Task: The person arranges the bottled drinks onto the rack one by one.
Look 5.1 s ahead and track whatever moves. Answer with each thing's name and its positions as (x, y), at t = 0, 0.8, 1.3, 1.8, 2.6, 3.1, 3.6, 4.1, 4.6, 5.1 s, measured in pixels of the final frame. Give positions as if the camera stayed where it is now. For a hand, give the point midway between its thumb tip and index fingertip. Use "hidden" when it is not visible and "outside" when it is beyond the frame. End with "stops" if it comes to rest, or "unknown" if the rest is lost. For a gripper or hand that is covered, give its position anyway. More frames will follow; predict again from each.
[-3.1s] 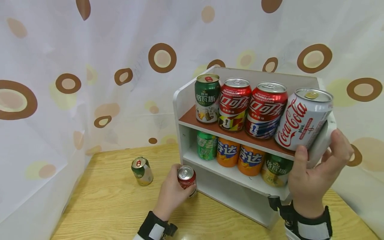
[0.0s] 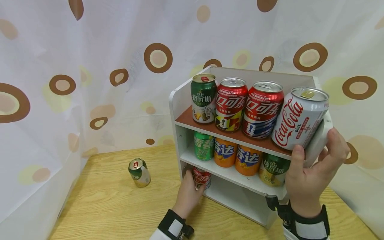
red Coca-Cola can: (202, 178) (213, 182) (227, 187) (244, 194) (258, 200) (260, 202) (260, 203) stops
left hand: (204, 174) (215, 178) (229, 183) (244, 188) (257, 194) (259, 195) (255, 196) (229, 197) (169, 170) (142, 166)

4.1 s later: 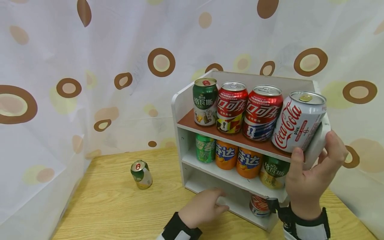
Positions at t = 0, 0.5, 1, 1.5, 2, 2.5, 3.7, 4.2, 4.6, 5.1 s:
green and gold kvass can: (142, 175) (142, 175) (142, 174) (141, 174) (141, 174) (147, 177) (189, 190) (203, 189) (206, 186) (209, 184)
left hand: (230, 199) (171, 172) (144, 167) (146, 169) (146, 169) (153, 169) (195, 183) (208, 183) (211, 181) (214, 178)

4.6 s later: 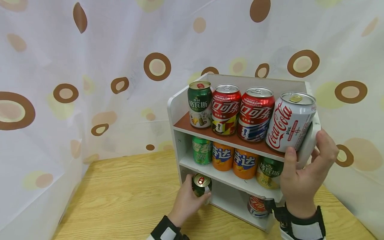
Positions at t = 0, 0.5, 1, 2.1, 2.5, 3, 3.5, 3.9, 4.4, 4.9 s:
green and gold kvass can: (202, 187) (205, 185) (206, 184) (207, 184) (208, 184) (209, 186) (214, 188) (222, 192) (232, 195) hidden
left hand: (209, 182) (211, 179) (212, 174) (211, 177) (212, 178) (212, 182) (218, 184) (224, 186) (234, 188) unknown

